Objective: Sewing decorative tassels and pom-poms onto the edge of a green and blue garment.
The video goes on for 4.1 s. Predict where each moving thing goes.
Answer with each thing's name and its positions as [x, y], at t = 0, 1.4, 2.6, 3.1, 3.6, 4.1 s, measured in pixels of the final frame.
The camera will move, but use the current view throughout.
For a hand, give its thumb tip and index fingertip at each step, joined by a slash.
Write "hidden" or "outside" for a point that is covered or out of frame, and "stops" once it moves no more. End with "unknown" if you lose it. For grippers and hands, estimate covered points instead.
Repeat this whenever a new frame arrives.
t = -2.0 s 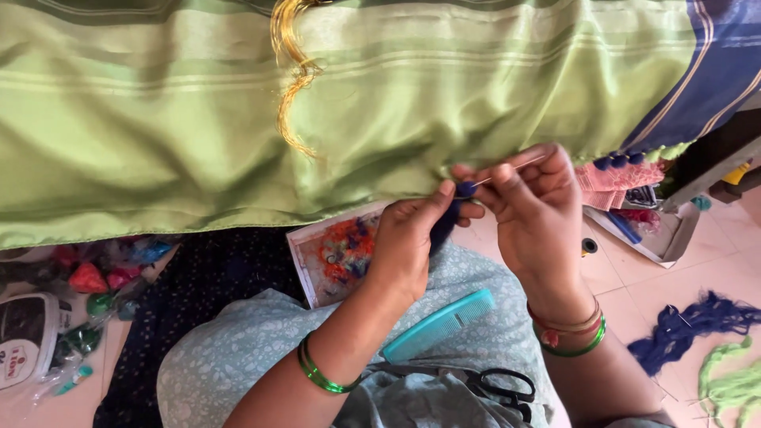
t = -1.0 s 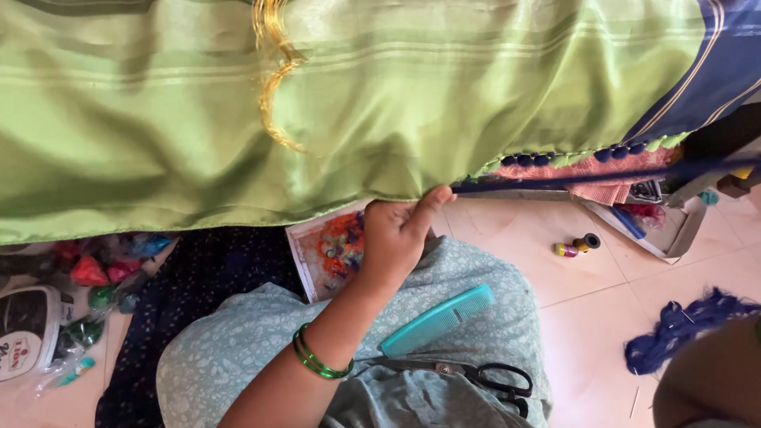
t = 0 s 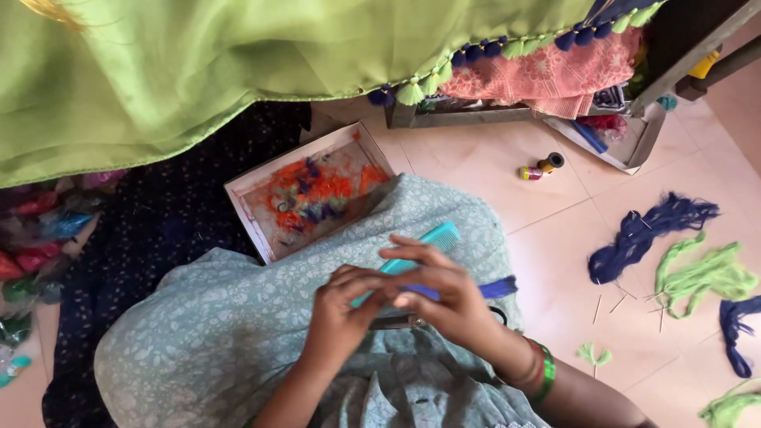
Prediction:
teal plastic comb: [410, 258] [441, 222] [529, 204] [534, 230] [570, 217] [547, 225]
navy blue thread bundle with needle: [446, 291] [81, 296] [414, 258] [419, 254] [419, 263] [419, 264]
left hand: [389, 295]/[391, 290] [17, 283]/[26, 267] [316, 254]/[326, 254] [322, 270]/[332, 278] [328, 288]/[337, 296] [326, 292]/[336, 299]
right hand: [393, 306]/[388, 292] [514, 228]/[511, 221] [534, 242]/[539, 239] [546, 267]/[553, 262] [562, 255]/[568, 252] [561, 261]/[559, 256]

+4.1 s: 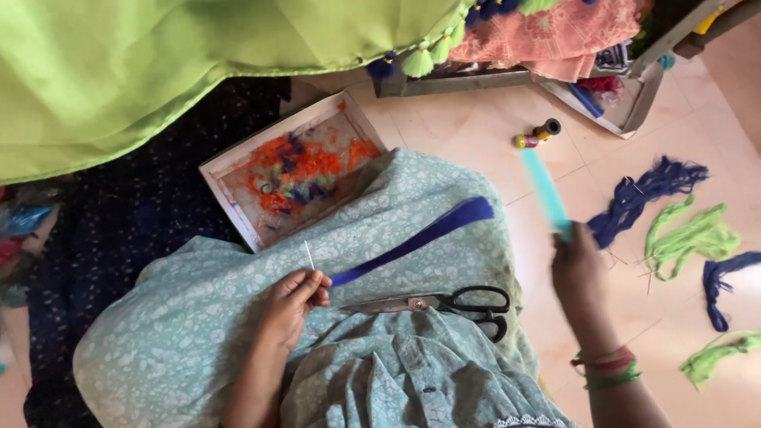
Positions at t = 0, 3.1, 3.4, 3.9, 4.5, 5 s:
teal plastic comb: [548, 200] [395, 272] stops
green and blue silk garment: [220, 42] [220, 42] [220, 42] [220, 42] outside outside
left hand: [316, 275]/[326, 282] [267, 258]/[264, 257] [327, 274]/[328, 269] [376, 269]/[364, 278] [347, 145]/[343, 105] [371, 134]/[373, 117]
right hand: [561, 237]/[560, 231] outside [354, 265]/[339, 251] [527, 140]/[516, 129] [472, 165]/[467, 154] [399, 142]/[392, 134]

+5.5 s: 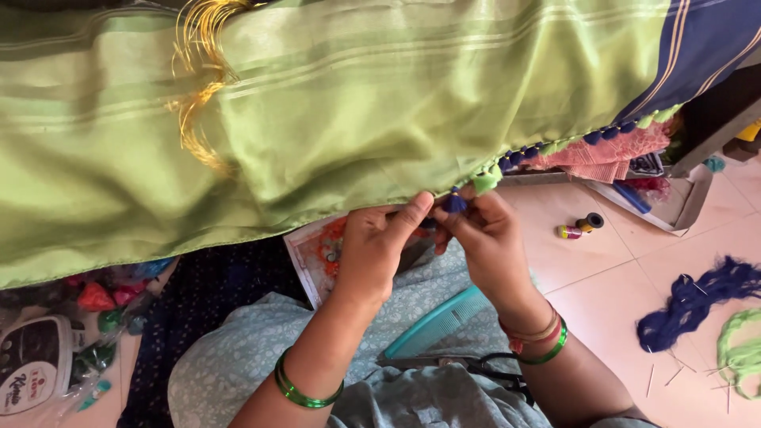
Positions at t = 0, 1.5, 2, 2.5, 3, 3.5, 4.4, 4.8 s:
navy blue thread bundle with needle: [428, 222] [523, 100] [597, 116] [456, 271] [423, 199] [418, 209] [410, 227] [430, 195]
green and blue silk garment: [363, 113] [353, 116] [352, 123] [342, 112] [336, 100] [327, 89] [327, 102] [334, 96]
left hand: [427, 202]/[431, 197] [425, 182]/[446, 194] [433, 192]/[446, 196] [425, 200]/[429, 189] [421, 196]/[431, 197] [425, 183]/[434, 192] [431, 174]/[432, 161] [437, 169]/[443, 159]

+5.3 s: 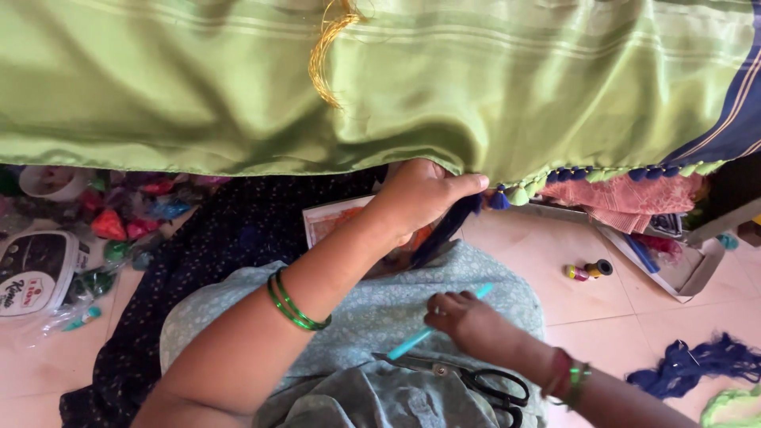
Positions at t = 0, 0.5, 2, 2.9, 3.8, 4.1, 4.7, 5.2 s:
teal plastic comb: [438, 323] [548, 245] [410, 341] stops
navy blue thread bundle with needle: [446, 228] [449, 220] [468, 227] hidden [458, 201] [470, 215] [463, 205] [458, 209]
green and blue silk garment: [392, 83] [387, 77] [407, 102] [380, 90] [399, 87] [401, 91] [383, 101] [377, 100]
thin gold thread strand: hidden hidden hidden [370, 65] hidden hidden [475, 218] [485, 215]
left hand: [484, 180]/[486, 175] [481, 172]/[483, 185] [477, 204]/[480, 205] [477, 195]/[480, 202] [451, 184]/[460, 188] [473, 197]/[480, 204] [463, 186]/[473, 191] [470, 191]/[471, 199]
right hand: [452, 329]/[431, 317] [520, 245]/[496, 228] [484, 213]/[470, 208] [393, 90]/[400, 81] outside [496, 250]/[489, 223] [489, 264]/[499, 213] [504, 236]/[501, 220]

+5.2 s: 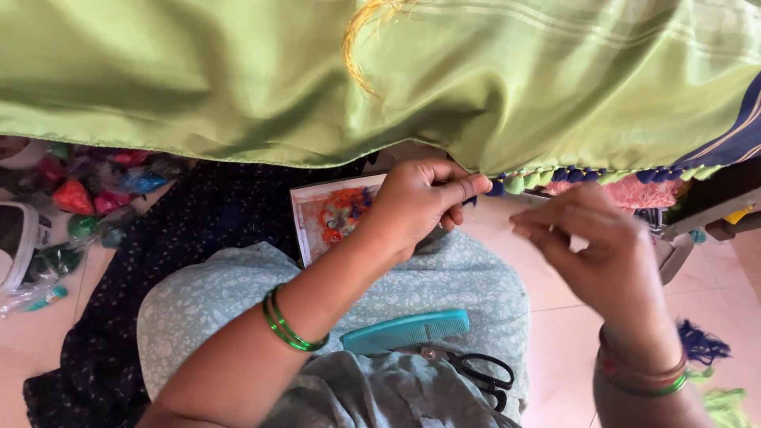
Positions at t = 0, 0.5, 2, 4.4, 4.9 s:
navy blue thread bundle with needle: [470, 200] hidden [462, 167] [433, 173] [454, 178]
green and blue silk garment: [392, 77] [380, 64] [380, 57] [407, 61] [399, 61]
thin gold thread strand: [502, 208] hidden [461, 184] hidden [479, 178]
left hand: [485, 182]/[483, 190] [465, 175]/[470, 176] [454, 175]/[457, 171] [445, 173]/[445, 174] [465, 181]/[466, 179]
right hand: [519, 231]/[518, 214] [468, 162]/[455, 149] [495, 201]/[476, 189] unknown

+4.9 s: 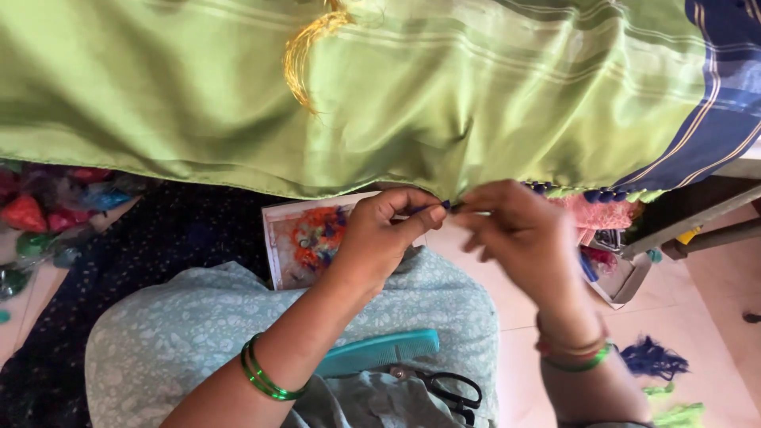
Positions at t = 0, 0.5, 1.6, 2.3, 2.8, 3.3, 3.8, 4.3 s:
navy blue thread bundle with needle: [428, 209] hidden [417, 217] [434, 212] [411, 224] [426, 237] [414, 231] [428, 212]
green and blue silk garment: [375, 95] [363, 98] [379, 100] [376, 92] [386, 99] [378, 96] [388, 102] [388, 107]
thin gold thread strand: [452, 210] [438, 218] [441, 204] [442, 203] [452, 213] [435, 201] [452, 215] [440, 218]
left hand: [438, 213]/[440, 210] [432, 210]/[433, 205] [436, 213]/[428, 202] [434, 207]/[425, 203] [447, 217]/[444, 210] [435, 211]/[431, 210] [444, 228]/[440, 222] [445, 242]/[436, 230]
right hand: [473, 213]/[475, 202] [472, 233]/[453, 226] [451, 205]/[448, 204] [449, 206]/[452, 202] [465, 214]/[464, 211] [454, 210]/[443, 199] [466, 214]/[470, 206] [450, 224]/[454, 220]

